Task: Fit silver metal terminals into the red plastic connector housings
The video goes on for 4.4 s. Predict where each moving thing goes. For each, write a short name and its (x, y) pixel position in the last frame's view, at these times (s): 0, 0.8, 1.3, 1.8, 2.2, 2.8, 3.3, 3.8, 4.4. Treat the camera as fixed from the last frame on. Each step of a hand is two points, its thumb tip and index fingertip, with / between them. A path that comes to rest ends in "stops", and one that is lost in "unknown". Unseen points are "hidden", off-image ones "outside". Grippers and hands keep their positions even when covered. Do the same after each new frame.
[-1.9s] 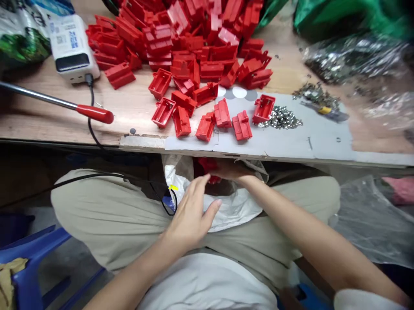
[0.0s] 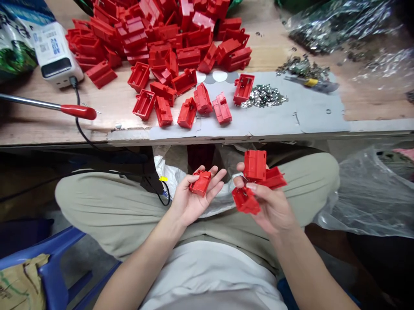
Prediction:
handful of red plastic housings: (249, 181) (254, 193) (260, 194) (253, 196) (231, 193) (223, 196) (225, 197) (225, 198) (171, 142)
left hand: (202, 176)/(204, 169) (207, 195)/(214, 187) (208, 196)/(214, 189) (202, 198)/(212, 191) (201, 192)/(211, 180) (220, 190)/(218, 173) (223, 192)/(215, 180) (213, 181)/(215, 171) (175, 138)/(161, 132)
right hand: (245, 182)/(241, 171) (252, 179)/(234, 174) (258, 182)/(238, 176) (254, 194)/(246, 179) (232, 195)/(235, 184) (228, 199)/(223, 196) (235, 206)/(226, 190) (239, 210)/(222, 176) (315, 128)/(345, 79)

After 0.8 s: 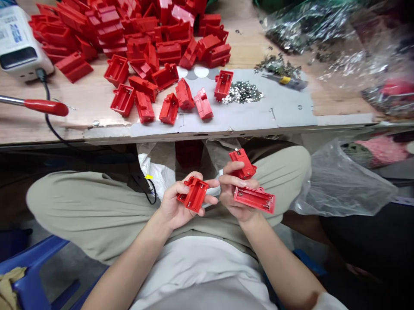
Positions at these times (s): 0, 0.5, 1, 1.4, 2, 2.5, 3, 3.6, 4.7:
handful of red plastic housings: (236, 185) (241, 185) (233, 188) (214, 186) (208, 189) (209, 191) (209, 191) (150, 137) (95, 78)
left hand: (192, 189)/(199, 181) (192, 190)/(199, 183) (186, 192)/(196, 185) (186, 187)/(195, 175) (203, 184)/(203, 168) (206, 185)/(200, 175) (198, 175)/(200, 166) (151, 132)/(138, 127) (104, 72)/(78, 49)
right hand: (235, 172)/(219, 168) (239, 174)/(222, 170) (235, 185)/(228, 171) (215, 187)/(218, 177) (212, 192)/(207, 189) (218, 198)/(209, 183) (223, 202)/(206, 170) (285, 121)/(308, 75) (199, 57)/(197, 32)

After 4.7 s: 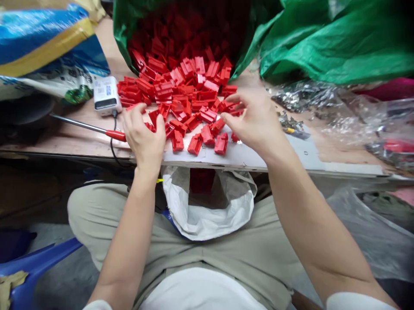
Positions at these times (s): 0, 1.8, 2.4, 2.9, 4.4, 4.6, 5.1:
handful of red plastic housings: hidden (196, 179) (213, 214) (215, 209) (216, 205) (216, 205) (212, 189)
left hand: (159, 118)/(148, 106) (186, 185)/(187, 178) (209, 191)/(219, 191) (208, 191)/(214, 185) (201, 193)/(205, 189) (202, 193)/(205, 188) (202, 185)/(203, 183)
right hand: (223, 117)/(224, 103) (194, 183)/(198, 181) (221, 232)/(210, 229) (232, 232)/(228, 234) (237, 212)/(249, 191) (237, 211)/(250, 190) (226, 204)/(225, 192)

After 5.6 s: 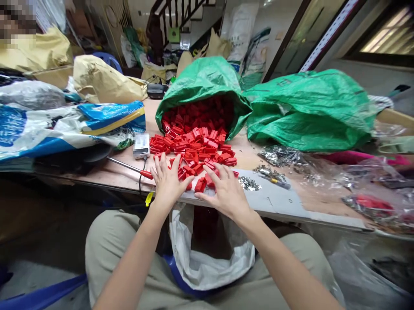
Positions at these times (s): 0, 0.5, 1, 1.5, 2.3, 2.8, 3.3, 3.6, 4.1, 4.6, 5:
red plastic housing: (220, 184) (220, 184) (220, 184) (219, 172) (229, 195) hidden hidden hidden hidden hidden hidden
red plastic housing: (234, 175) (234, 175) (234, 175) (237, 182) (241, 196) (241, 207) hidden hidden hidden hidden hidden
handful of red plastic housings: hidden (184, 179) (186, 184) (180, 178) (184, 184) (180, 181) (185, 193) (213, 240) hidden hidden hidden
red plastic housing: hidden (204, 192) (207, 192) (207, 192) (207, 192) (207, 192) (207, 190) (224, 212) hidden hidden hidden
red plastic housing: hidden hidden hidden hidden hidden hidden (182, 172) (182, 172) (182, 171) (183, 175) (201, 192)
pair of red plastic housings: hidden hidden hidden hidden hidden hidden (194, 169) (194, 169) (192, 169) (202, 172) (244, 196)
left hand: (191, 175)/(179, 155) (185, 172)/(180, 163) (196, 183)/(197, 176) (192, 179)/(185, 171) (191, 185)/(189, 176) (187, 183)/(186, 178) (193, 196)/(192, 189) (214, 248)/(220, 237) (188, 179)/(184, 163) (174, 170)/(182, 170) (193, 184)/(201, 184)
right hand: (198, 192)/(206, 167) (202, 196)/(202, 188) (215, 217)/(212, 210) (218, 174)/(219, 173) (235, 197)/(233, 185) (244, 207)/(245, 206) (214, 198)/(213, 190) (227, 207)/(222, 205) (200, 178)/(196, 171) (204, 173)/(205, 174) (249, 191)/(239, 195)

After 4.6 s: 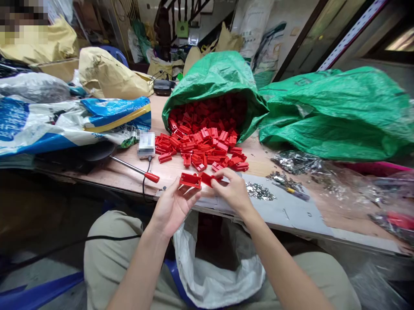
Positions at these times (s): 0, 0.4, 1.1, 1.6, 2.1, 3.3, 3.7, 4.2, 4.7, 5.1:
red plastic housing: (190, 181) (212, 204) hidden hidden hidden hidden hidden hidden hidden hidden
pair of red plastic housings: (211, 177) (259, 210) hidden hidden hidden hidden hidden hidden hidden hidden
red plastic housing: hidden (219, 170) (219, 170) (220, 177) (248, 207) (234, 182) (230, 210) (227, 213) (236, 212) (267, 207)
metal tool with yellow band: (293, 191) (293, 191) (293, 191) (293, 191) (293, 191) (296, 193) (281, 180) (292, 183) (265, 209) (283, 204)
left hand: (182, 176)/(190, 176) (203, 194)/(213, 195) (215, 220)/(216, 222) (208, 189)/(207, 177) (213, 170)/(215, 160) (236, 177)/(228, 176) (227, 198)/(232, 194) (223, 203)/(224, 204) (233, 202)/(233, 203) (267, 195)/(266, 198)
right hand: (213, 180)/(214, 181) (267, 205)/(254, 208) (232, 229)/(229, 224) (224, 182)/(223, 184) (253, 216)/(258, 219) (295, 191)/(291, 190) (276, 179)/(275, 180) (276, 181)/(278, 184) (245, 205)/(240, 196) (268, 202)/(264, 199)

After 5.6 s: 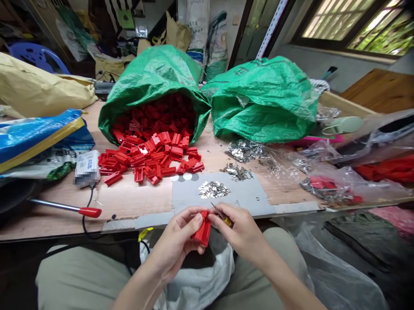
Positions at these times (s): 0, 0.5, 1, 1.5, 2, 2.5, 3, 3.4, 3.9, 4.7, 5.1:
red plastic housing: (202, 228) (161, 252) (173, 208) (176, 204) stops
metal tool with yellow band: (226, 220) (177, 232) (218, 205) (204, 187) (209, 189) (208, 189) (200, 193) (194, 195) (195, 195) (194, 199) (193, 201)
small silver metal terminal: hidden hidden hidden hidden hidden (197, 192) (194, 196) (191, 199) (187, 204) hidden hidden
left hand: (204, 214)/(209, 212) (166, 232)/(182, 233) (174, 215)/(178, 202) (179, 208)/(180, 196) stops
right hand: (210, 214)/(213, 223) (165, 243)/(175, 241) (201, 202)/(202, 204) (202, 192)/(202, 193) (198, 191)/(197, 188) (199, 190)/(200, 191) (189, 197)/(193, 201) (186, 198)/(189, 205) (185, 198)/(186, 201) (187, 198)/(191, 206) (186, 198)/(189, 208)

